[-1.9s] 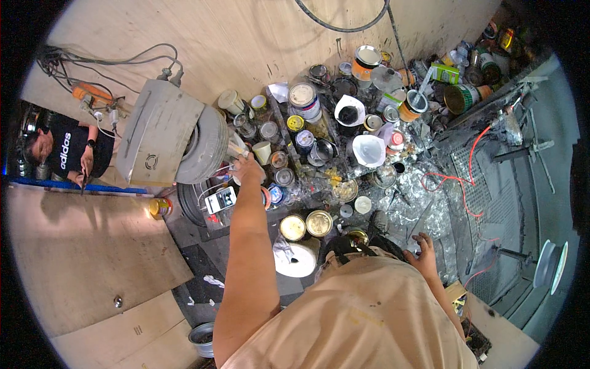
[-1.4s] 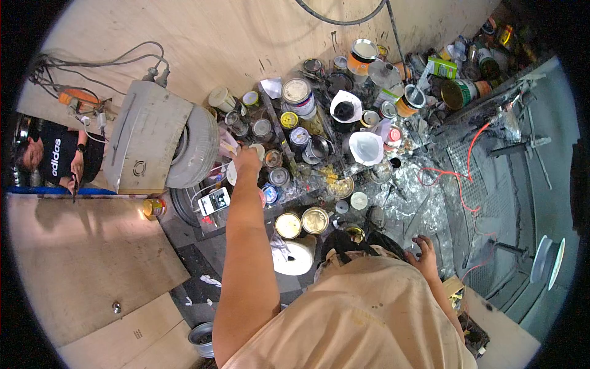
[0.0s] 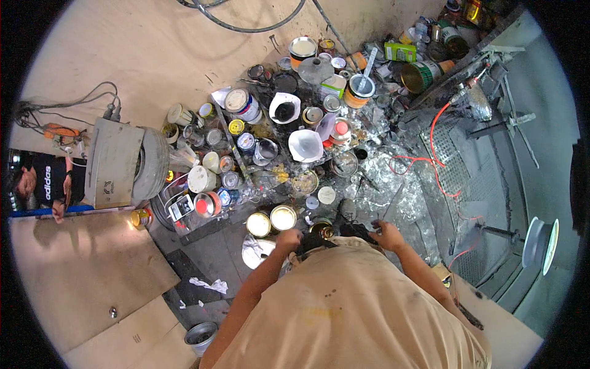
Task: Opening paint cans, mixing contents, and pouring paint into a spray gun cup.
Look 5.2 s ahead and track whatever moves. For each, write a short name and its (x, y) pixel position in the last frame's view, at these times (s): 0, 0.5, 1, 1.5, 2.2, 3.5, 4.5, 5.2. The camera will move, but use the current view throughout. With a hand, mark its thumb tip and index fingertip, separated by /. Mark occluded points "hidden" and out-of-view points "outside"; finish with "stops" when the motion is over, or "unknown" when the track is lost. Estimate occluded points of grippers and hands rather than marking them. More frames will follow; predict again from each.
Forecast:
large green and white can with gold top: (322, 230) (322, 230) (322, 230) (322, 230) (322, 230) (322, 230) (345, 242) (387, 234)
left hand: (300, 239)/(298, 237) (299, 215)/(299, 227) (328, 235)/(336, 225) (331, 240)/(335, 232) (325, 249)/(330, 231) (334, 258)/(331, 258) (351, 247)/(348, 247) (388, 246)/(389, 240)
right hand: (370, 234)/(375, 225) (351, 194)/(352, 186) (339, 233)/(344, 231) (342, 231)/(340, 223) (327, 195)/(334, 203) (395, 266)/(392, 255) (394, 264)/(394, 260) (408, 195)/(405, 197)

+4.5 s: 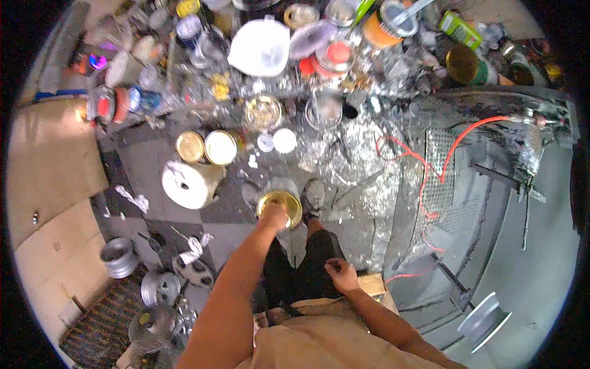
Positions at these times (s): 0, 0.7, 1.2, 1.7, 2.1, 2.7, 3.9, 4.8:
large green and white can with gold top: (279, 208) (333, 257) (313, 235) (338, 268) (393, 272) (392, 282) (409, 300) (479, 213)
left hand: (284, 216)/(282, 213) (327, 262)/(333, 254) (304, 278)/(303, 269) (326, 293)/(330, 288) (375, 316)/(373, 308) (380, 321)/(376, 313) (392, 336)/(409, 323) (485, 263)/(508, 226)
right hand: (327, 267)/(330, 261) (387, 191)/(382, 192) (341, 205)/(329, 200) (386, 255)/(362, 234) (423, 238)/(401, 222) (425, 247)/(403, 236) (431, 259)/(416, 244) (478, 228)/(461, 201)

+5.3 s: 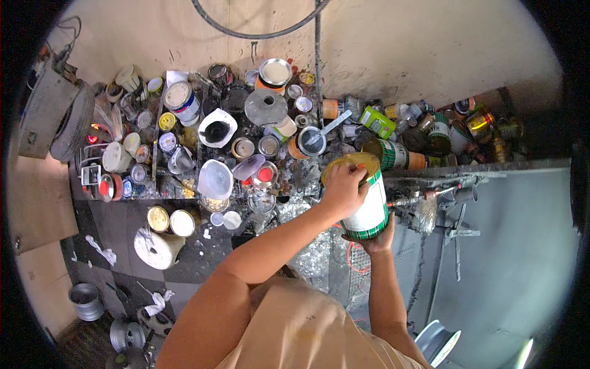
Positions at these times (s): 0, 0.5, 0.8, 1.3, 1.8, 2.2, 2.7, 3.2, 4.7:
large green and white can with gold top: (360, 198) (367, 177) (375, 173) (386, 172) (388, 170) (391, 170) (392, 167) (378, 167) (379, 157)
left hand: (365, 186)/(364, 169) (355, 152)/(349, 144) (358, 151)/(353, 142) (364, 147)/(361, 139) (362, 144)/(360, 138) (362, 144)/(361, 140) (369, 140)/(368, 136) (359, 139)/(356, 133) (351, 131)/(350, 129)
right hand: (395, 213)/(370, 203) (403, 182)/(376, 183) (415, 173)/(390, 175) (429, 171)/(410, 171) (434, 165)/(413, 167) (434, 166)/(414, 167) (435, 162)/(421, 163) (421, 161)/(411, 161) (415, 148)/(424, 153)

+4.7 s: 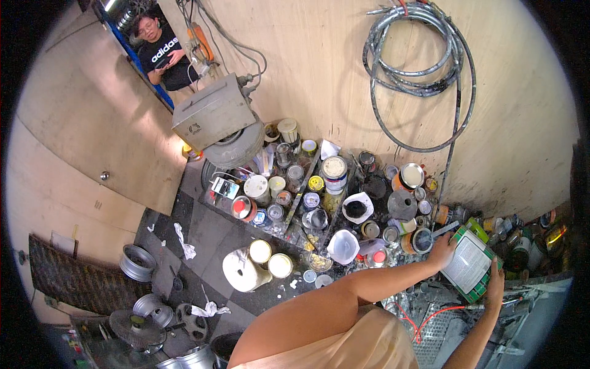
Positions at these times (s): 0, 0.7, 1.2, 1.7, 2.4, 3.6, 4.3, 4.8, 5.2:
large green and white can with gold top: (467, 264) (469, 268) (477, 267) (491, 268) (485, 282) (309, 296) (280, 262) (271, 264) (271, 264)
flat gray stirring stick: (442, 231) (442, 231) (442, 231) (442, 231) (442, 231) (442, 231) (442, 231) (443, 231) (431, 245)
left hand: (454, 238)/(453, 236) (452, 244)/(452, 243) (456, 247)/(458, 245) (468, 251)/(470, 246) (471, 258)/(472, 254) (317, 296)/(308, 293) (282, 271)/(274, 263) (383, 305)/(383, 295) (422, 255)/(403, 235)
right hand: (496, 260)/(502, 265) (493, 265)/(489, 272) (503, 260)/(498, 265) (521, 262)/(518, 268) (510, 289)/(509, 292) (395, 359)/(394, 359) (386, 346)/(393, 344) (436, 237)/(439, 238) (419, 247)/(421, 245)

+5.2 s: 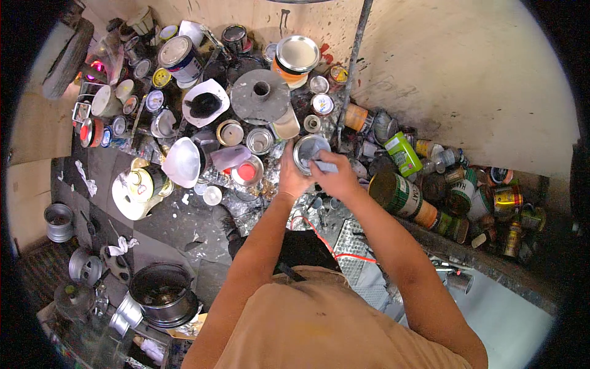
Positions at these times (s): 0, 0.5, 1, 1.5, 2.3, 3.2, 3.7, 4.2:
small orange can of gray paint: (312, 155) (310, 171) (288, 253) (261, 318) (282, 362) (279, 362) (251, 342) (234, 326)
flat gray stirring stick: (323, 165) (338, 172) (316, 288) (285, 358) hidden outside outside outside
left hand: (319, 171)/(290, 141) (316, 191)/(296, 151) (288, 267)/(293, 226) (252, 319)/(267, 300) (269, 358)/(297, 346) (264, 357)/(285, 344) (245, 338)/(257, 320) (236, 328)/(239, 299)
right hand: (309, 163)/(314, 158) (321, 172)/(322, 164) (296, 269)/(300, 263) (269, 327)/(272, 321) outside outside (258, 359)/(263, 353) (239, 347)/(248, 341)

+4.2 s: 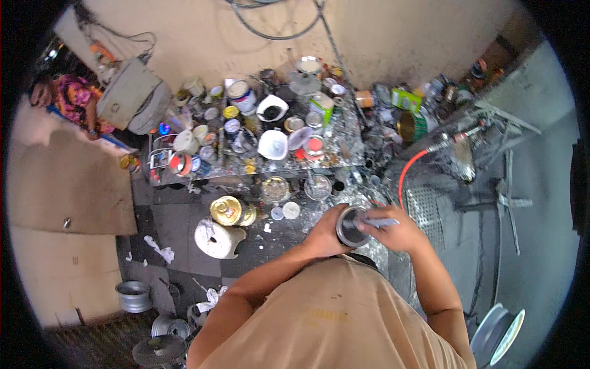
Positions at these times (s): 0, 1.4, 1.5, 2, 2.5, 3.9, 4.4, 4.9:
small orange can of gray paint: (354, 226) (368, 224) (366, 224) (357, 224) (356, 223) (360, 226) (364, 219) (362, 224)
flat gray stirring stick: (378, 222) (393, 208) (390, 208) (381, 214) (374, 211) (383, 219) (390, 200) (391, 203)
left hand: (356, 246)/(349, 207) (372, 244)/(354, 203) (372, 244)/(355, 202) (361, 245)/(347, 203) (357, 244)/(343, 200) (366, 245)/(356, 208) (368, 244)/(356, 196) (366, 247)/(358, 201)
right hand: (365, 224)/(369, 220) (386, 219)/(386, 216) (382, 214)/(384, 209) (371, 228)/(374, 222) (364, 216)/(366, 208) (376, 226)/(375, 221) (378, 210)/(377, 205) (380, 213)/(378, 209)

